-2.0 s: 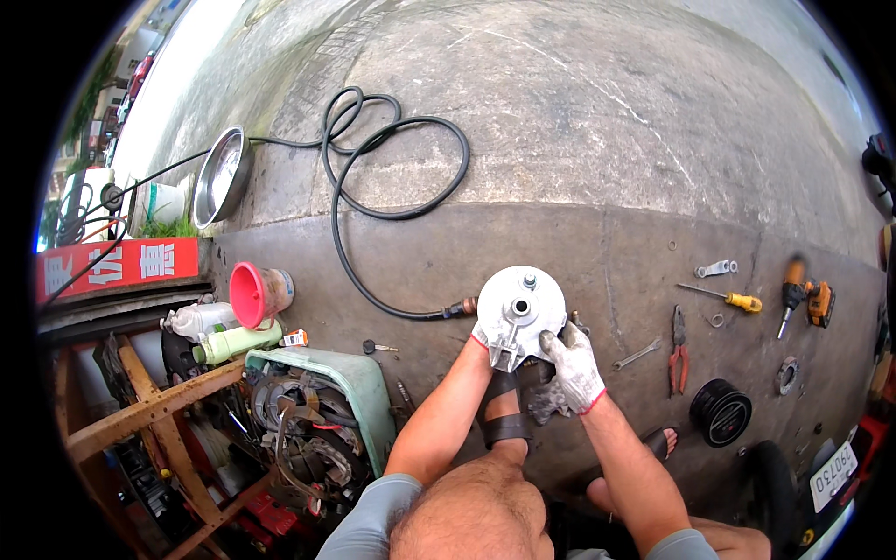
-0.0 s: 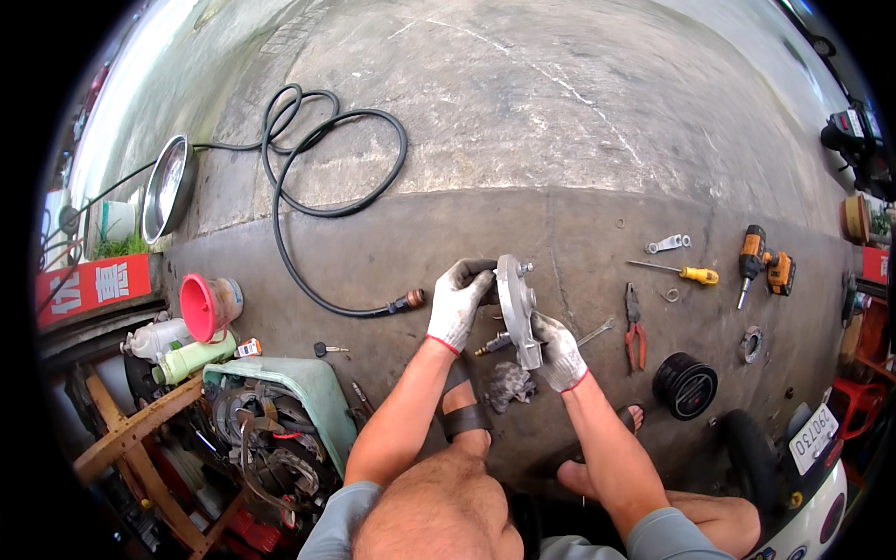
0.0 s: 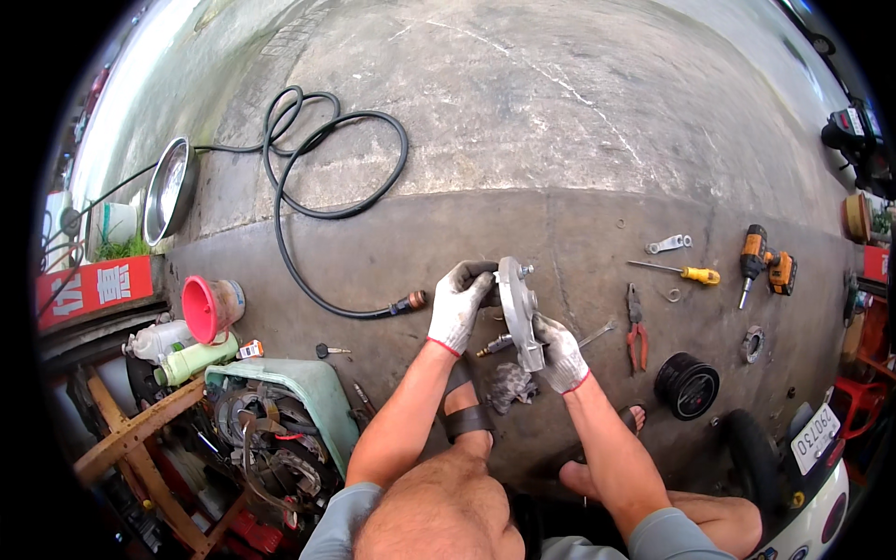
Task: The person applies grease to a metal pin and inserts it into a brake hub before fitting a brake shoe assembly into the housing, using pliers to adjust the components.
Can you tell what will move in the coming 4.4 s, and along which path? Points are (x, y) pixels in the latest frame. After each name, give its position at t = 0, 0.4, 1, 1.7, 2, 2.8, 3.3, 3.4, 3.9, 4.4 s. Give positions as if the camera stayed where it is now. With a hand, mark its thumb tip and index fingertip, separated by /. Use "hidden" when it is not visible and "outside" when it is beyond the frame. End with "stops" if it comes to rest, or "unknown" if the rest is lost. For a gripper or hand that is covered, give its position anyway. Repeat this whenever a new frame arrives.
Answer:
round silver brake hub plate: (518, 309) (529, 302) (538, 302) (552, 275) (549, 266) (544, 201) (553, 204) stops
ring-shaped brake shoe assembly: (753, 344) (753, 344) (753, 344) (753, 344) (753, 344) (753, 344) (753, 344) (753, 344) (746, 333) (764, 321)
left hand: (488, 272)/(495, 266) (505, 279)/(502, 273) (501, 258)/(505, 268) (507, 268)/(510, 270) (521, 260)/(522, 263) (524, 186)/(512, 179) (502, 195)/(492, 180) (487, 203)/(481, 187) (443, 282)/(446, 267) (505, 295)/(512, 282)
right hand: (537, 317)/(522, 316) (535, 326)/(517, 332) (538, 329)/(528, 335) (543, 298)/(532, 310) (547, 285)/(533, 283) (563, 228)/(579, 219) (629, 272)/(632, 253) (686, 282)/(691, 266) (745, 339)/(746, 344) (768, 322)/(764, 320)

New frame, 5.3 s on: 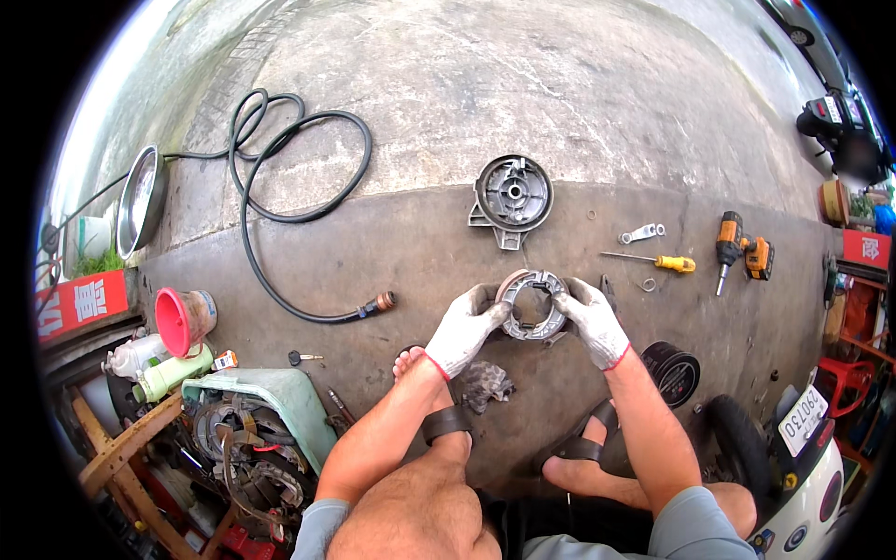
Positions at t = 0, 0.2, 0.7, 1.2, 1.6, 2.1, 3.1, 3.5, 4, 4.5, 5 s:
ring-shaped brake shoe assembly: (533, 305) (540, 306) (542, 284) (517, 188) (513, 185) (511, 182) (517, 187) (520, 188) (527, 187) (528, 190) (537, 191)
left hand: (509, 307)/(511, 296) (515, 305)/(522, 296) (506, 277)/(529, 276) (506, 190)/(505, 195) (492, 187)/(475, 176) (490, 180)/(476, 168) (497, 187)/(476, 177) (504, 187)/(479, 177) (509, 175)/(480, 173) (510, 175)/(480, 166) (522, 175)/(494, 168)
right hand: (558, 293)/(547, 286) (559, 292)/(550, 281) (563, 268)/(557, 251) (529, 185)/(540, 176) (521, 170)/(530, 167) (513, 167)/(524, 162) (534, 174)/(532, 163) (543, 176)/(539, 163) (549, 176)/(546, 163) (550, 180)/(550, 166) (560, 181)/(557, 167)

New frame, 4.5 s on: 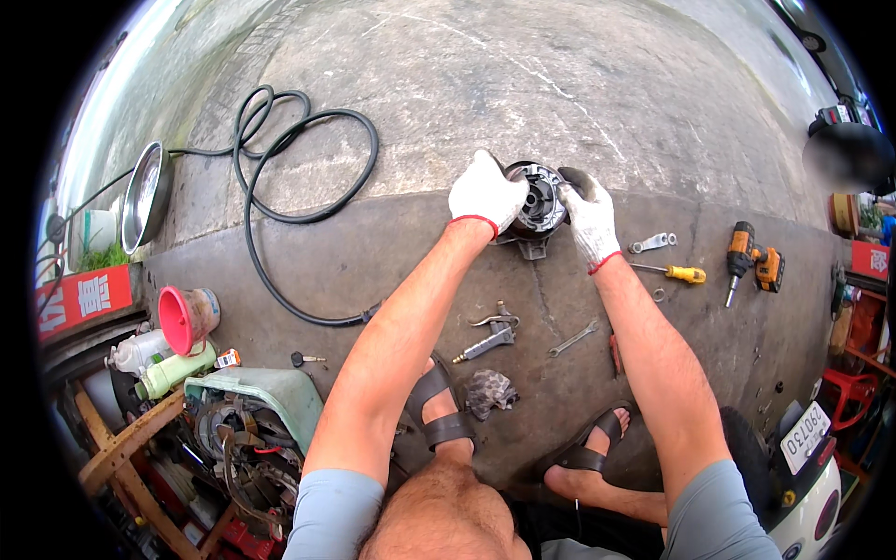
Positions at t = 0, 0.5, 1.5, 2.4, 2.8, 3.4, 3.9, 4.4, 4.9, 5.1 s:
ring-shaped brake shoe assembly: (536, 196) (545, 198) (531, 191) (549, 182) (549, 181) (547, 184) (528, 192) (513, 194) (527, 200) (522, 194)
left hand: (518, 180)/(487, 170) (530, 180)/(501, 172) (526, 182)/(520, 162) (549, 181)/(533, 165) (554, 185)/(536, 167) (551, 185)/(534, 167) (525, 186)/(524, 167) (511, 185)/(509, 153) (515, 189)/(507, 157) (514, 190)/(494, 164)
right hand: (559, 185)/(559, 170) (569, 186)/(567, 172) (552, 175)/(550, 184) (559, 176)/(565, 184) (563, 174)/(562, 184) (562, 176)/(563, 186) (549, 178)/(546, 186) (536, 180)/(538, 188) (541, 197)/(554, 197) (538, 194)/(550, 194)

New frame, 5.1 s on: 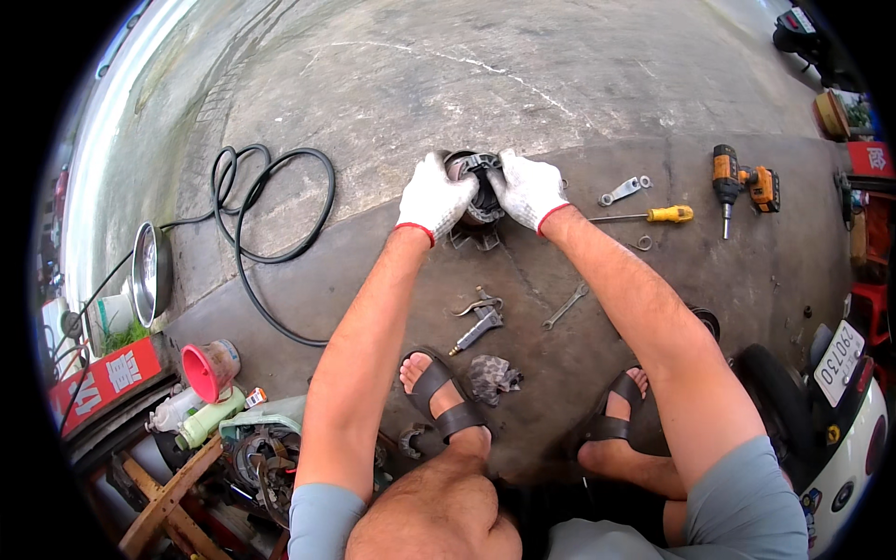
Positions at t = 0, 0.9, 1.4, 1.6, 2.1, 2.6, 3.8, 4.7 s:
round silver brake hub plate: (476, 199) (453, 228) (454, 228) (451, 228) (450, 227) hidden (447, 229) (480, 266)
ring-shaped brake shoe assembly: (476, 179) (454, 213) (453, 215) (450, 215) (449, 217) hidden (445, 223) (472, 256)
red-handled pliers: hidden (622, 272) (517, 257) (526, 252) (515, 252) (481, 232) (514, 227) hidden
left hand: (464, 178)/(442, 159) (431, 222)/(416, 206) (431, 224)/(416, 208) (432, 228)/(415, 211) (432, 232)/(417, 209) unknown
right hand: (491, 175)/(506, 172) (623, 297)/(623, 280) (537, 290)/(533, 265) (536, 291)/(535, 267) (531, 284)/(533, 273) (500, 269)/(501, 249) (520, 258)/(526, 241) (521, 252)/(513, 244)

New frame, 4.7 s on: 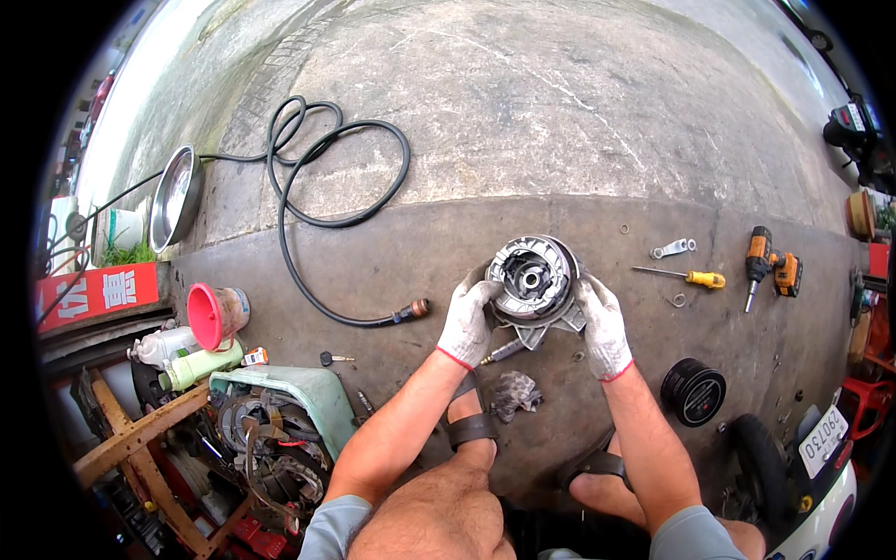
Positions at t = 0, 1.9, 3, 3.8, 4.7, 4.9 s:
round silver brake hub plate: (533, 284) (519, 274) (532, 296) (535, 304) (536, 307) (526, 302)
small thin washer: (624, 228) (624, 228) (551, 269) (541, 273) (550, 277) (540, 274)
left hand: (496, 285)/(505, 260) (498, 279)/(498, 256) (521, 298)/(513, 268) (529, 305)/(520, 272) (532, 310)/(522, 273) (525, 303)/(516, 271)
right hand: (579, 281)/(569, 271) (583, 292)/(580, 281) (557, 277)/(560, 261) (553, 280)/(553, 264) (552, 286)/(553, 267) (549, 288)/(548, 268)

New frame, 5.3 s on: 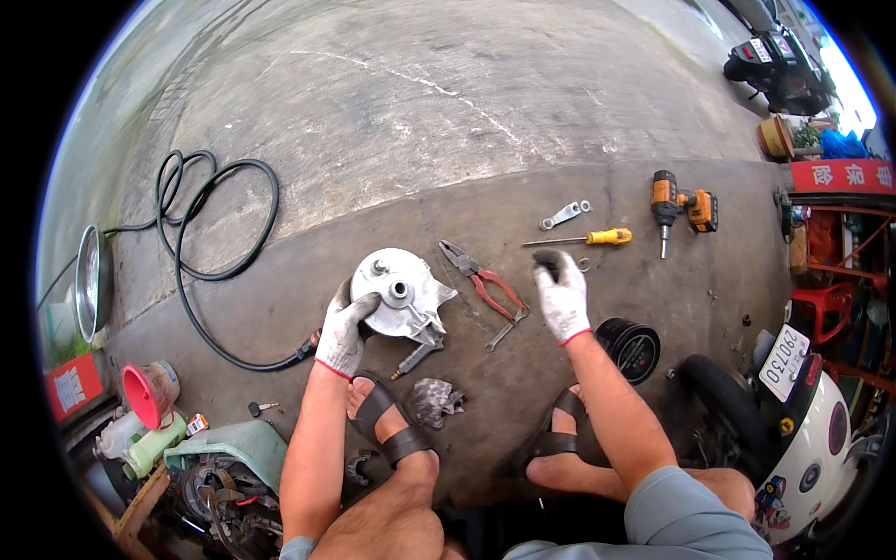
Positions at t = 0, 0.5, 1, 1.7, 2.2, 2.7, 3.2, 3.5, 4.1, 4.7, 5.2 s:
round silver brake hub plate: (396, 293) (390, 298) (392, 298) (396, 293) (421, 316) (430, 330) (431, 334) stops
small metal ring with pointer tab: (585, 206) (585, 206) (587, 204) (456, 256) (388, 293) (395, 304) (404, 307) stops
left hand: (374, 297)/(372, 272) (369, 300)/(363, 272) (374, 296)/(367, 272) (377, 291)/(368, 266) (398, 304)/(400, 277) (408, 314)/(418, 287) (412, 317)/(421, 289) (413, 318)/(421, 290) stops
right hand: (538, 267)/(538, 255) (591, 206)/(597, 200) (593, 202)/(600, 198) (471, 253)/(468, 238) (427, 281)/(417, 274) (436, 289)/(426, 282) (447, 304)/(429, 287) (442, 303)/(430, 293) (441, 303)/(423, 286) (448, 307)/(428, 292) (447, 309)/(428, 292)

